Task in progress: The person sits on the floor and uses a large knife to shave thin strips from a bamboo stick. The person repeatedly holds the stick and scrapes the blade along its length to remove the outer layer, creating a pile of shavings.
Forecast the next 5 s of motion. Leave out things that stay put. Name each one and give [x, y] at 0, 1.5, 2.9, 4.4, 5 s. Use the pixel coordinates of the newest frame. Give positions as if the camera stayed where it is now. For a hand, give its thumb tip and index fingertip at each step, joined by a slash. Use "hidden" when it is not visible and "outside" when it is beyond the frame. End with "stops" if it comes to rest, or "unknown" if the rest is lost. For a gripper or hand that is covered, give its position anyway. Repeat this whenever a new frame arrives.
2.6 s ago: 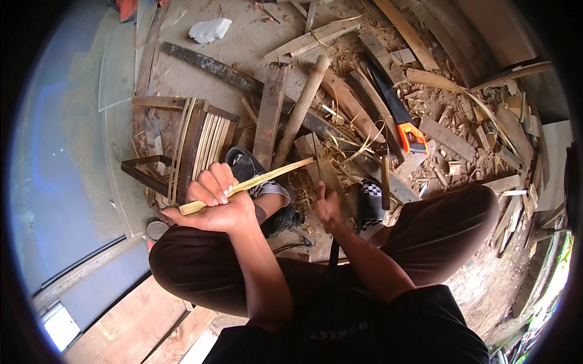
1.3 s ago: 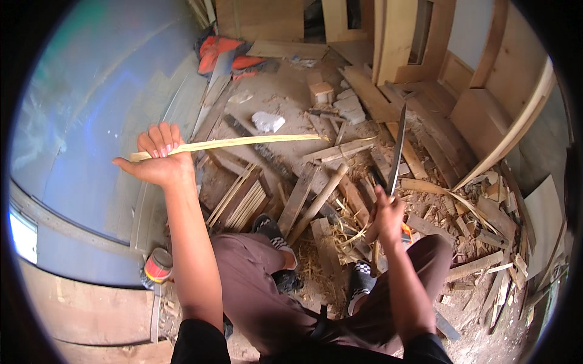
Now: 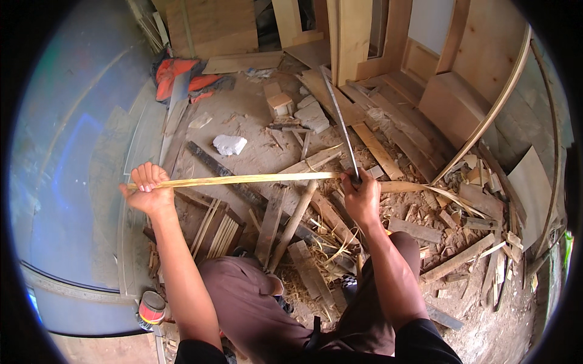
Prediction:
thin bamboo stick: [239, 179] [255, 130] [379, 174] [236, 257] [274, 285]
large knife with wooden handle: [349, 150] [364, 183] [399, 177] [351, 225] [376, 232]
left hand: [119, 183]/[140, 190] [179, 151]/[214, 139] [329, 201]/[332, 194] [159, 260]/[183, 248] [232, 284]/[256, 291]
right hand: [346, 175]/[348, 176] [349, 192]/[347, 193] [394, 167]/[389, 164] [347, 210]/[338, 219] [370, 228]/[366, 230]

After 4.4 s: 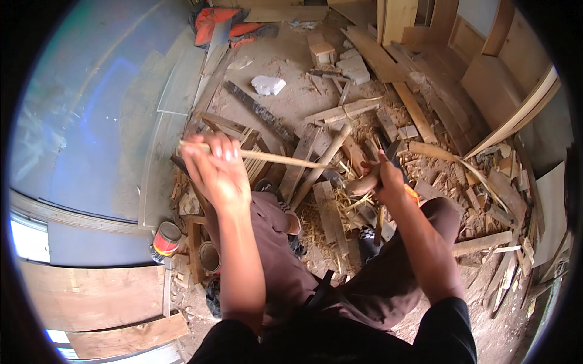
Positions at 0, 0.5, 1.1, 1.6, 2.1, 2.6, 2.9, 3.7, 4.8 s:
thin bamboo stick: [260, 156] [293, 203] [293, 203] [294, 199] [293, 203] [293, 202] [293, 203] [298, 181] [292, 188]
large knife with wooden handle: [380, 167] [403, 180] [313, 204] [291, 205] [300, 203] [298, 205] [328, 223] [314, 207] [334, 228]
left hand: [181, 149]/[209, 140] [250, 195]/[273, 208] [254, 203]/[271, 216] [253, 199]/[272, 206] [265, 204]/[279, 212] [264, 204]/[278, 213] [266, 202]/[281, 211] [258, 171]/[279, 178] [245, 183]/[269, 187]
right hand: [378, 151]/[367, 159] [397, 174]/[393, 177] [329, 224]/[325, 238] [305, 238]/[303, 220] [317, 241]/[314, 224] [317, 237]/[315, 222] [327, 235]/[325, 236] [323, 232]/[322, 226] [336, 237]/[335, 237]

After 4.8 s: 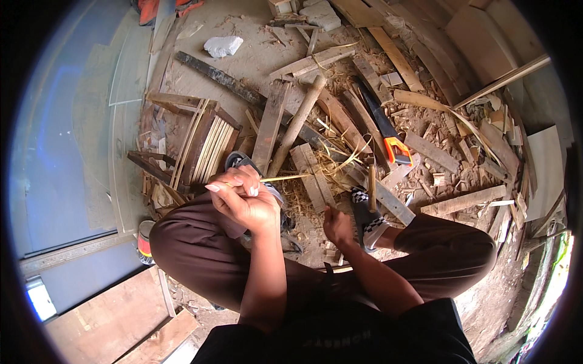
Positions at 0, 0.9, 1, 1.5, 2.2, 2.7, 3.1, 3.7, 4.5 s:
thin bamboo stick: [269, 179] [259, 186] [250, 189] [256, 176] [259, 178] [270, 182] [263, 182] [269, 182] [263, 175]
large knife with wooden handle: [323, 198] [327, 200] [324, 199] [326, 196] [316, 191] [268, 194] [292, 190] [268, 188] [267, 182]
left hand: [205, 187]/[239, 184] [184, 198]/[214, 195] [177, 205]/[208, 199] [189, 196]/[219, 190] [193, 193]/[228, 197] [205, 192]/[235, 211] [193, 189]/[225, 207] [196, 197]/[231, 211] [196, 182]/[231, 196]
right hand: [327, 209]/[326, 207] [332, 211]/[332, 212] [330, 210]/[330, 209] [330, 209]/[330, 207] [319, 202]/[319, 197] [288, 229]/[284, 201] [299, 216]/[297, 195] [291, 223]/[286, 199] [290, 216]/[289, 190]

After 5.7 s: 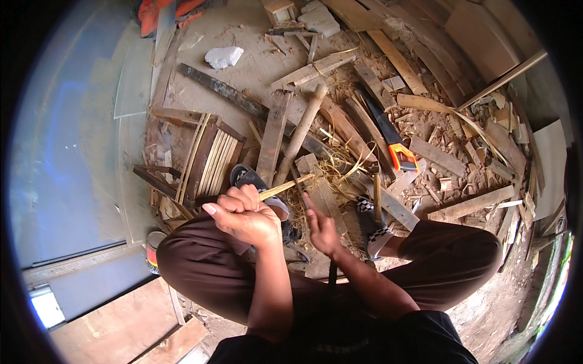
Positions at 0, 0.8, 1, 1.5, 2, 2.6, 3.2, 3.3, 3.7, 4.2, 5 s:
large knife with wooden handle: [302, 193] [306, 187] [263, 194] [276, 191] [302, 193] [303, 186] [289, 191] [287, 188] [284, 182] [283, 182] [309, 188]
left hand: [200, 203]/[234, 214] [192, 207]/[221, 222] [194, 203]/[223, 219] [198, 200]/[226, 216] [195, 198]/[223, 216] [189, 203]/[214, 221] [198, 200]/[223, 217] [196, 199]/[220, 216] [200, 199]/[226, 216] [199, 197]/[225, 215] [198, 203]/[224, 220]
right hand: [310, 212]/[308, 197] [311, 208]/[309, 198] [292, 220]/[287, 202] [298, 214]/[295, 197] [306, 206]/[303, 194] [307, 209]/[306, 195] [300, 211]/[298, 196] [305, 211]/[303, 198] [301, 207]/[299, 194] [298, 205]/[295, 189] [309, 203]/[308, 191]

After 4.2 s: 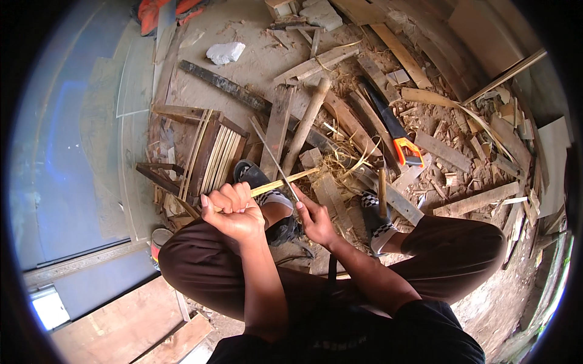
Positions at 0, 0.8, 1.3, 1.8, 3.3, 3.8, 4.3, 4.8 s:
large knife with wooden handle: [285, 178] [312, 184] [305, 184] [297, 184] [304, 183] [305, 180] [308, 178] [314, 186]
right hand: [301, 201]/[298, 185] [312, 200]/[311, 187] [311, 199]/[309, 189] [306, 201]/[303, 189] [310, 197]/[308, 188] [310, 200]/[310, 188] [314, 201]/[313, 189] [315, 200]/[314, 189]

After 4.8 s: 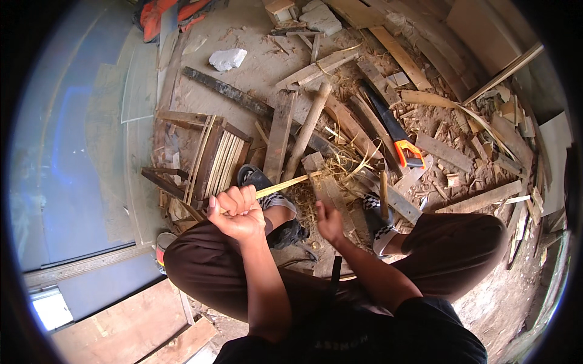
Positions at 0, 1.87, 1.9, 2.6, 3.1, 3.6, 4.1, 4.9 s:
thin bamboo stick: [267, 191] [250, 109] [249, 111] [244, 130] [311, 62] [413, 58] [414, 80] [220, 122]
large knife with wooden handle: [317, 189] [416, 73] [405, 75] [322, 135] [344, 108] [403, 89] [443, 90] [375, 141]
left hand: [207, 197]/[229, 216] [128, 90]/[142, 93] [129, 89]/[143, 92] [140, 91]/[152, 88] [163, 62]/[182, 55] [348, 122]/[346, 121] [321, 91]/[331, 77] [123, 151]/[142, 139]
right hand: [317, 203]/[317, 192] [403, 101]/[394, 99] [398, 105]/[390, 103] [323, 173]/[326, 167] [332, 137]/[337, 140] [382, 86]/[380, 88] [443, 75]/[434, 66] [379, 123]/[369, 132]

